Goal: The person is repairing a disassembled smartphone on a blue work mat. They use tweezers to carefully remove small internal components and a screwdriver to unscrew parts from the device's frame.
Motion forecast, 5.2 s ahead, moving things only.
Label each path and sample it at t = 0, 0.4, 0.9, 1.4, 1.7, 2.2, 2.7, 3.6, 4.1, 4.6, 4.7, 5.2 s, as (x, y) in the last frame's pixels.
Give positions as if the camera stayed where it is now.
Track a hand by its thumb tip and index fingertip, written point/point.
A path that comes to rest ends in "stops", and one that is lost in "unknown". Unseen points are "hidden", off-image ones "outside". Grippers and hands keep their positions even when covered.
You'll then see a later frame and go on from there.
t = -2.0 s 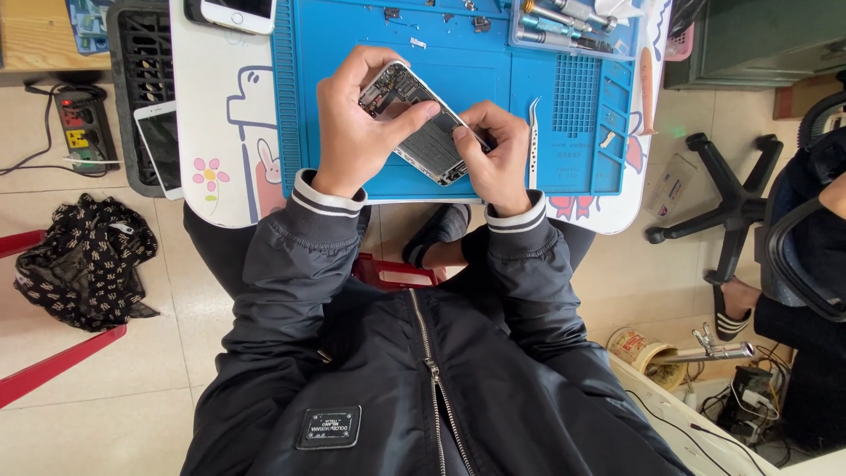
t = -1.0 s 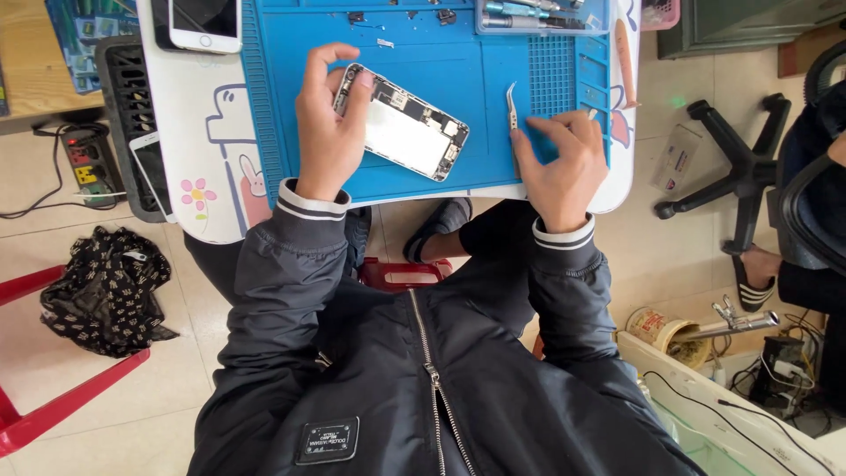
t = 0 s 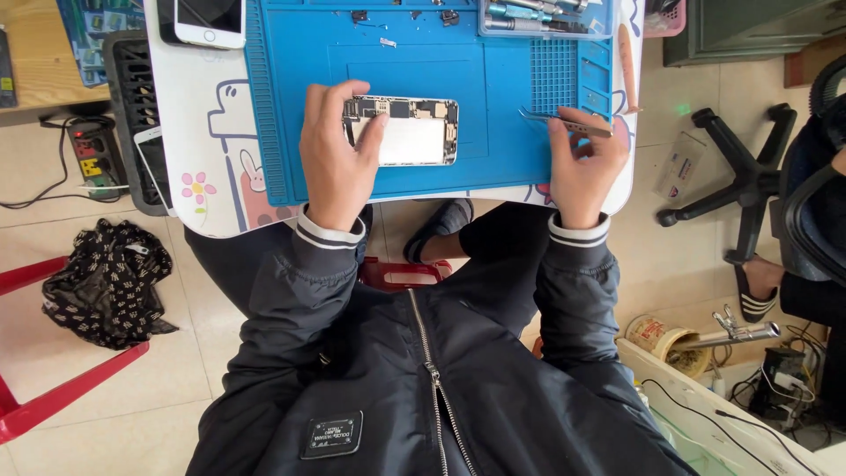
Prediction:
opened smartphone frame: (400, 131) (417, 130) stops
curved metal tweezers: (568, 123) (564, 97) (542, 92) (538, 91) (536, 93) (535, 93) (530, 93) (435, 52) (431, 50) (427, 53) (423, 53) (432, 47)
left hand: (381, 113)/(365, 88) (398, 115)/(375, 102) (403, 113)/(379, 98) (402, 112)/(389, 95) (401, 111)/(390, 94) stops
right hand: (559, 116)/(560, 112) (546, 87)/(549, 90) (526, 85)/(523, 88) (525, 85)/(524, 87) (525, 85)/(524, 87) (526, 85)/(525, 89) (526, 86)/(523, 91) (437, 64)/(431, 92) (436, 63)/(431, 91) (439, 64)/(434, 92) (438, 65)/(433, 92) (468, 45)/(462, 56)

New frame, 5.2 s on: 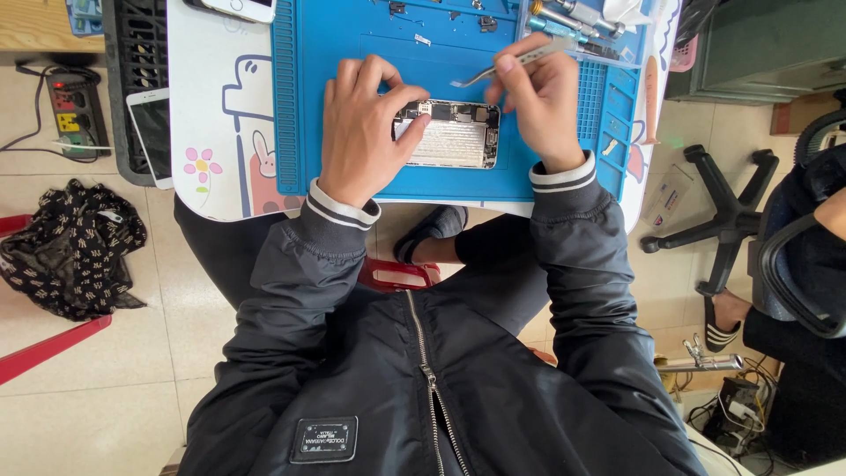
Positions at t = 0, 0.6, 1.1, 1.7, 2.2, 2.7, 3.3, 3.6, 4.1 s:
curved metal tweezers: (512, 63) (552, 143) (548, 126) stops
silver precision screwdriver: (584, 13) (584, 13) (583, 9) (628, 20) (472, 73) (467, 76) stops
right hand: (505, 56)/(495, 65) (543, 143)/(543, 124) (590, 5)/outside (618, 19)/(619, 6) (460, 76)/(459, 70) (449, 83)/(452, 75) stops

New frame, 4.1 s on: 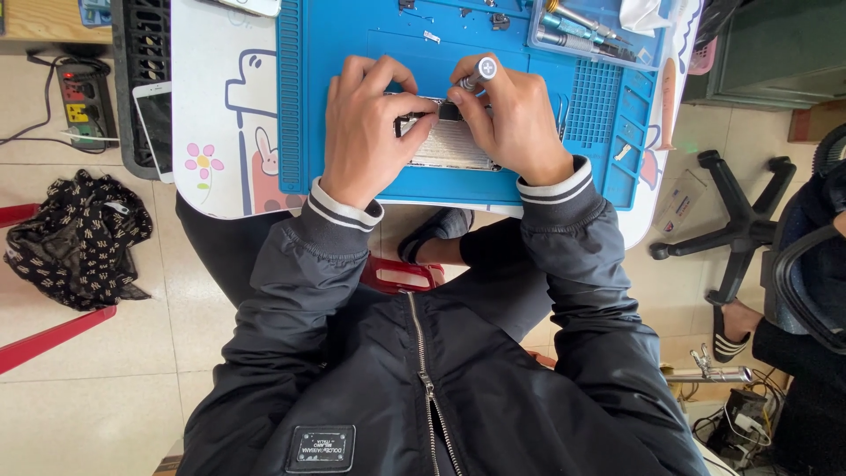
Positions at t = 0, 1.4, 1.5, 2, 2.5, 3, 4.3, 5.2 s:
silver precision screwdriver: (475, 78) (460, 74) (462, 77) (461, 76) (459, 80) (454, 83) (457, 78) (448, 83)
left hand: (435, 106)/(435, 112) (436, 107)/(432, 113) (437, 106)/(432, 112) (437, 106)/(432, 111) (436, 107)/(432, 111) (435, 106)/(432, 111) (432, 108)/(426, 92) (431, 110)/(430, 95)
right hand: (455, 84)/(458, 76) (458, 57)/(439, 49) (449, 64)/(439, 47) (459, 61)/(437, 45) (437, 71)/(431, 47) (456, 65)/(429, 50) (451, 66)/(431, 37) (445, 62)/(427, 42)

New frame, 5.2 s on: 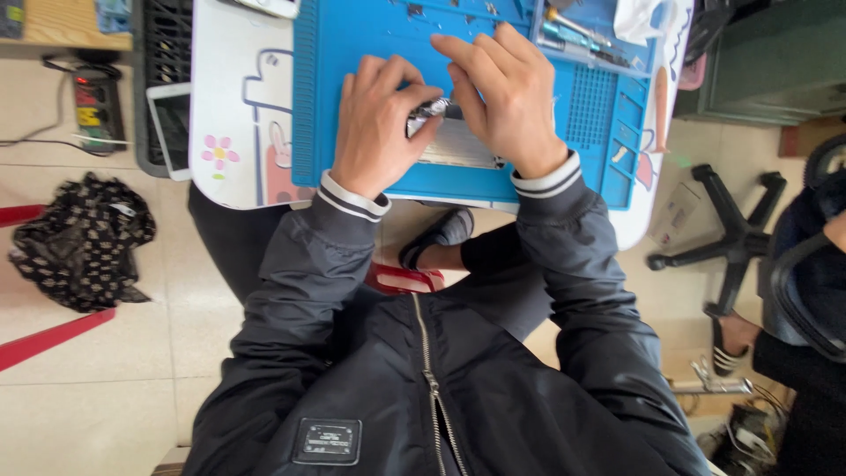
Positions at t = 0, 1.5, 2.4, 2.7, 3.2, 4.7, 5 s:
opened smartphone frame: (449, 134) (440, 114) (441, 113) (439, 114) (440, 125) stops
curved metal tweezers: hidden (552, 141) (552, 141) (549, 139) (525, 132) (478, 125) (478, 125)
silver precision screwdriver: (459, 82) (633, 86) (588, 12) (587, 15) hidden hidden hidden
left hand: (442, 109)/(441, 95) (455, 84)/(450, 79) (457, 85)/(457, 82) (458, 88)/(457, 82) (457, 93)/(452, 92) (458, 86)/(449, 90) (458, 86)/(448, 92)
right hand: (457, 60)/(441, 41) (636, 60)/(624, 73) (610, 17)/(609, 26) (549, 117)/(570, 138) (527, 133)/(518, 114) (479, 125)/(481, 125) (477, 125)/(480, 125)

